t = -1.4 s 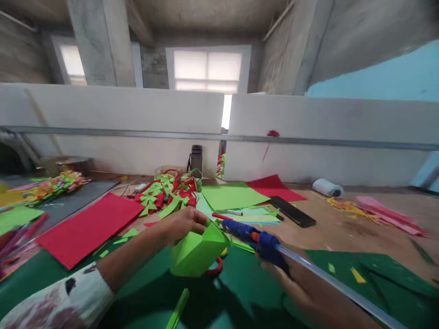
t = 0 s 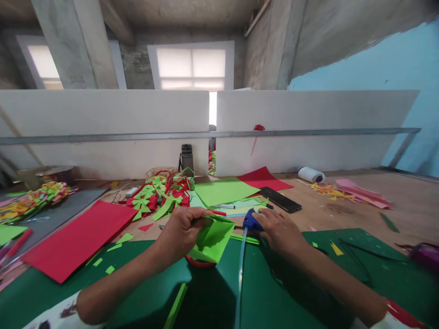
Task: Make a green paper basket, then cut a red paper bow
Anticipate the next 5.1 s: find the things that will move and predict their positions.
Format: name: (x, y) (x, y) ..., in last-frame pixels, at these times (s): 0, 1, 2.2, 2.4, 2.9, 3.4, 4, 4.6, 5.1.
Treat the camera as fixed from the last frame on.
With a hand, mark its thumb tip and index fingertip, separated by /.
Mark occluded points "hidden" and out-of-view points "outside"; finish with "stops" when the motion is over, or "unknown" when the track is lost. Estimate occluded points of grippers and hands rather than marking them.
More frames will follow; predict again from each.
green folded paper basket: (211, 239) (216, 258) (217, 254) (213, 253) (191, 268) (186, 266) (183, 263) (187, 238) (192, 227)
left hand: (210, 221)/(222, 223) (219, 233)/(224, 247) (223, 245)/(229, 236) (214, 239)/(222, 234) (189, 272)/(203, 256) (184, 267)/(196, 255) (173, 242)/(178, 236) (169, 235)/(177, 238) (207, 244)/(213, 239)
right hand: (264, 228)/(251, 217) (229, 231)/(223, 241) (228, 231)/(223, 233) (226, 232)/(219, 233) (214, 267)/(200, 262) (210, 268)/(196, 261) (214, 266)/(200, 259) (215, 227)/(213, 236) (208, 241)/(213, 256)

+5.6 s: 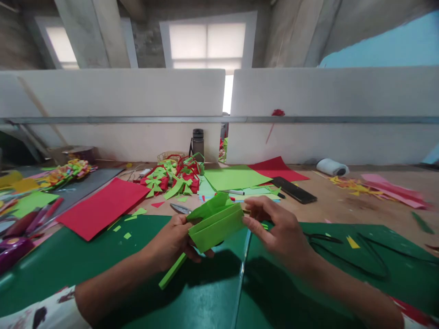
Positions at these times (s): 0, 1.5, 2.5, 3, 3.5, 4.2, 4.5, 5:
green folded paper basket: (216, 225) (214, 246) (205, 255) (208, 235) (208, 239) (204, 243) (206, 246) (207, 250)
blue hot glue gun: (265, 210) (265, 210) (265, 210) (264, 209) (256, 215) (237, 230) (237, 231) (237, 235)
left hand: (208, 223)/(217, 222) (208, 231)/(214, 226) (208, 241)/(208, 241) (211, 222)/(209, 217) (207, 225)/(212, 220) (204, 229)/(209, 224) (205, 233)/(211, 227) (205, 234)/(210, 228)
right hand: (244, 216)/(242, 206) (230, 246)/(223, 212) (241, 224)/(233, 212) (270, 218)/(267, 208) unknown

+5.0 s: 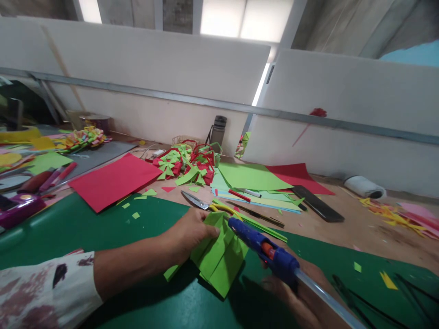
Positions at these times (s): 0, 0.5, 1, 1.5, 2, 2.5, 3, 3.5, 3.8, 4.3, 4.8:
green folded paper basket: (222, 254) (222, 255) (223, 256) (222, 255) (230, 262) (220, 254) (220, 259) (223, 265) (224, 267) (229, 272) (249, 291)
blue hot glue gun: (269, 251) (270, 253) (270, 254) (272, 253) (316, 220) (315, 223) (325, 244) stops
long green paper strip: (261, 227) (261, 227) (261, 227) (261, 227) (261, 227) (261, 227) (261, 227) (248, 214) (247, 207) (284, 204) (274, 206)
left hand: (222, 236)/(228, 230) (222, 237)/(227, 231) (223, 237)/(227, 231) (223, 236)/(226, 231) (232, 244)/(235, 238) (232, 238)/(224, 230) (228, 241)/(221, 234) (229, 245)/(226, 239) (229, 246)/(227, 239) (234, 251)/(233, 242) (256, 268)/(256, 262)

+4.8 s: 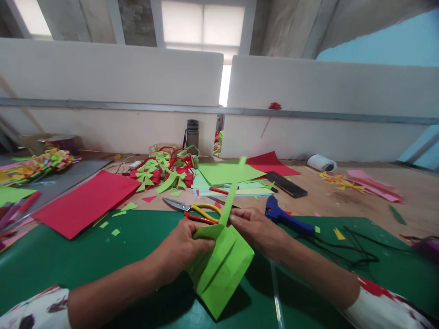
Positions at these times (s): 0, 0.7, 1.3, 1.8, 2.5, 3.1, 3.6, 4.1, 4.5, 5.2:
green folded paper basket: (222, 269) (215, 269) (216, 273) (216, 276) (215, 275) (217, 281) (218, 286) (216, 287) (217, 287) (220, 290)
long green paper strip: (233, 192) (252, 183) (247, 187) (250, 186) (257, 188) (266, 188) (258, 188) (238, 191) (232, 198) (233, 198)
left hand: (225, 248)/(228, 244) (216, 248)/(222, 227) (222, 237)/(225, 235) (223, 237)/(223, 242) (224, 238)/(226, 243) (218, 238)/(222, 243) (218, 242)/(222, 243) (219, 241)/(221, 246) (222, 243)/(220, 245) (225, 247)/(221, 248)
right hand: (224, 217)/(219, 227) (229, 210)/(226, 209) (221, 220)/(220, 221) (222, 222)/(222, 226) (218, 235)/(209, 231) (223, 238)/(213, 240) (221, 241)/(214, 241) (215, 234)/(217, 240) (216, 230)/(224, 238) (216, 231)/(222, 238)

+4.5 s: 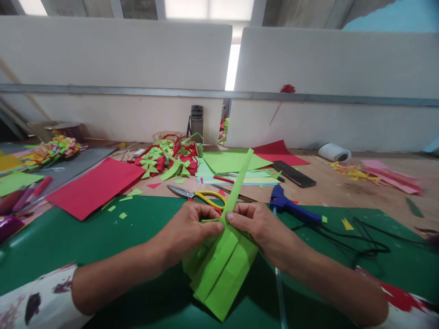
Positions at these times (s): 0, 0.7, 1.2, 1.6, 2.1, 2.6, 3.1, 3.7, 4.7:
green folded paper basket: (221, 270) (224, 272) (228, 273) (229, 276) (223, 276) (215, 255) (222, 233) (224, 226) (216, 233)
long green paper strip: (238, 185) (239, 185) (236, 193) (232, 196) (221, 201) (186, 193) hidden hidden hidden
left hand: (227, 229)/(224, 230) (229, 233)/(226, 234) (229, 234)/(227, 234) (228, 234)/(226, 234) (223, 235)/(227, 232) (219, 222)/(222, 223) (232, 202)/(233, 210) (231, 200)/(231, 211) (228, 207)/(229, 212)
right hand: (220, 217)/(229, 225) (221, 218)/(227, 225) (223, 225)/(225, 230) (223, 230)/(223, 235) (229, 234)/(216, 216) (229, 218)/(227, 227) (235, 206)/(235, 215) (234, 207)/(237, 213) (236, 221)/(237, 228)

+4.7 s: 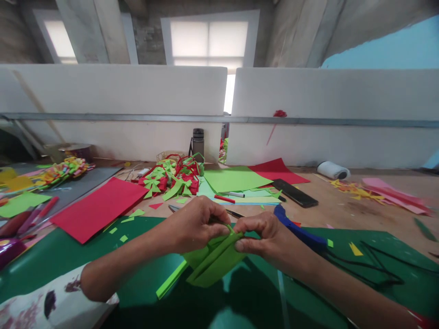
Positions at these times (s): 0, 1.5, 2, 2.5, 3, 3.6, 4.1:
green folded paper basket: (215, 259) (221, 261) (221, 261) (221, 259) (224, 258) (232, 252) (234, 253)
left hand: (226, 231)/(228, 236) (230, 234)/(239, 240) (227, 234)/(234, 244) (229, 231)/(236, 244) (228, 233)/(226, 244) (233, 230)/(231, 240) (230, 231)/(231, 239)
right hand: (235, 245)/(236, 253) (237, 242)/(228, 218) (235, 243)/(226, 205) (236, 243)/(226, 206) (234, 238)/(227, 205) (234, 238)/(231, 243) (235, 234)/(233, 247)

